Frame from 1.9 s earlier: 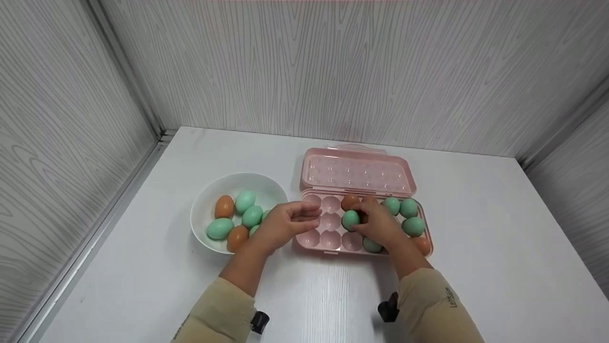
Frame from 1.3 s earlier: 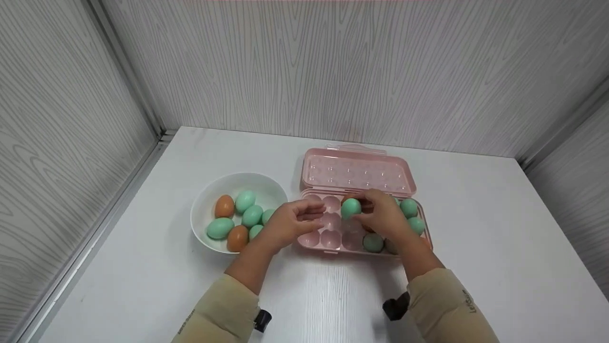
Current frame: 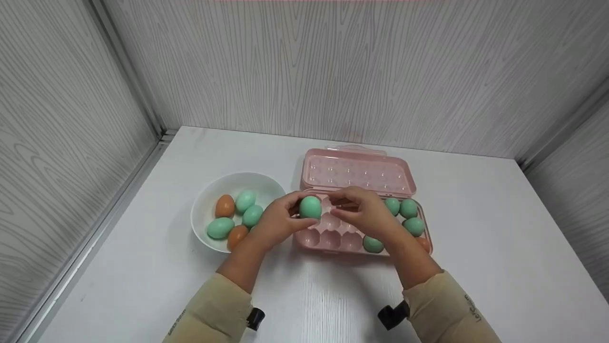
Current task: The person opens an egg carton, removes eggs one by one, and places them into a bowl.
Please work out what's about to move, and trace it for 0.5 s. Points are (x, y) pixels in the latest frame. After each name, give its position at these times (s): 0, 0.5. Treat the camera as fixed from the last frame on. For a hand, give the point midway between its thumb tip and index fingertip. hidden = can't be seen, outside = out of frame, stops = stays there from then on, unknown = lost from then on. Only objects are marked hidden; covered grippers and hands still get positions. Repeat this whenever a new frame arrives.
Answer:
green egg: (310, 207) (284, 205)
left hand: (313, 202) (286, 202)

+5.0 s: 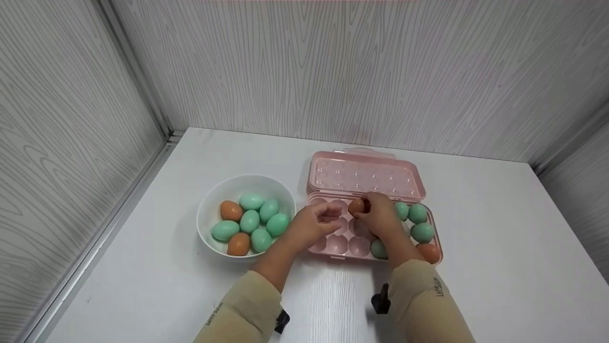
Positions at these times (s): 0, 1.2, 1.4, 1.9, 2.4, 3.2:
brown egg: (357, 207) (343, 209) (341, 209) (333, 207) (303, 200) (264, 209)
left hand: (340, 212) (344, 205) (342, 204) (336, 201) (306, 194) (266, 205)
right hand: (352, 203) (339, 205) (337, 205) (333, 202) (341, 199) (344, 202)

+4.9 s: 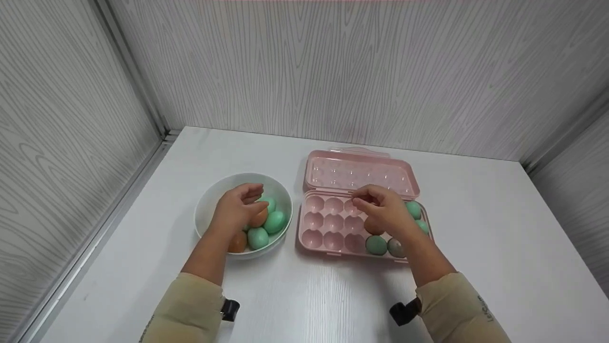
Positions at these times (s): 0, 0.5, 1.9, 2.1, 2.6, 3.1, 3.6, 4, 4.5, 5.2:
green egg: (376, 245) (376, 245) (376, 244) (378, 242) (382, 225) (363, 214) (342, 216) (338, 214) (331, 212) (283, 206)
left hand: (262, 190) (293, 190) (320, 211) (321, 211) (321, 210) (334, 213) (342, 211) (339, 206) (334, 205) (286, 201)
right hand: (348, 195) (366, 203) (370, 239) (373, 235) (378, 219) (359, 209) (339, 209) (334, 208) (335, 205) (349, 202)

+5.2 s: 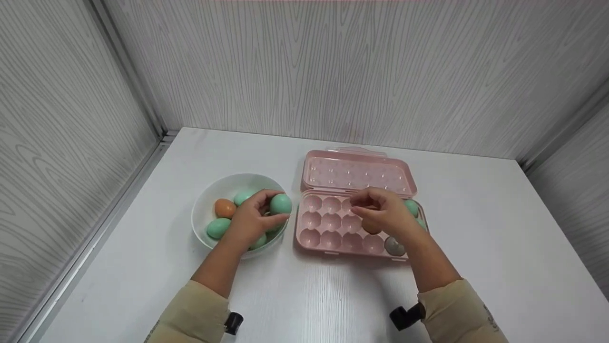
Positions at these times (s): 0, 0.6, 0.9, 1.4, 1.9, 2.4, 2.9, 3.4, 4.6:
green egg: (281, 205) (274, 220) (273, 220) (273, 222) (271, 226) stops
left hand: (284, 200) (277, 216) (276, 217) (274, 216) (271, 218) (266, 214) (275, 201) (298, 200) (327, 220)
right hand: (346, 201) (350, 202) (351, 204) (352, 206) (352, 207) (354, 206) (361, 203) (377, 201) (367, 213)

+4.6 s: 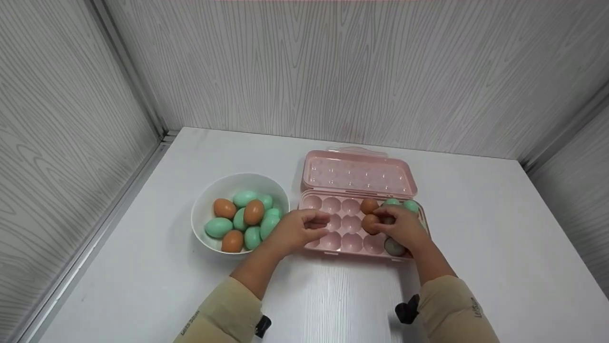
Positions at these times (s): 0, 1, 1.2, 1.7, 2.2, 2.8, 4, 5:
brown egg: (371, 224) (376, 214) (378, 209) (351, 212) (333, 218) (329, 217) (255, 214) (252, 233)
left hand: (327, 220) (324, 219) (326, 218) (331, 211) (335, 211) (332, 211) (258, 210) (256, 231)
right hand: (367, 214) (371, 208) (373, 203) (347, 205) (329, 211) (328, 210) (341, 207) (342, 207)

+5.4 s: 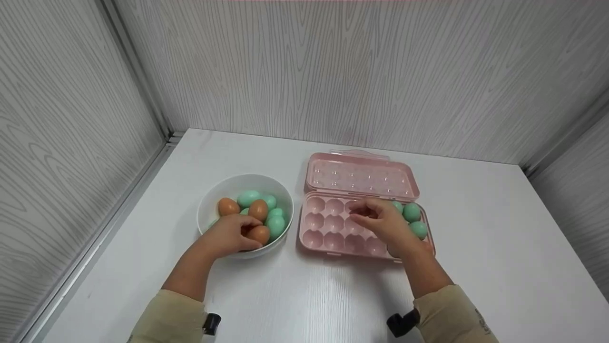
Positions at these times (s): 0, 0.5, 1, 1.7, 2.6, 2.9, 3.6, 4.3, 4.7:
left hand: (259, 233) (261, 219) (280, 200) (329, 198) (338, 213) (339, 216) (337, 218) (335, 216) (334, 211)
right hand: (345, 209) (350, 207) (361, 203) (380, 198) (363, 200) (362, 203) (366, 203) (366, 200) (357, 199)

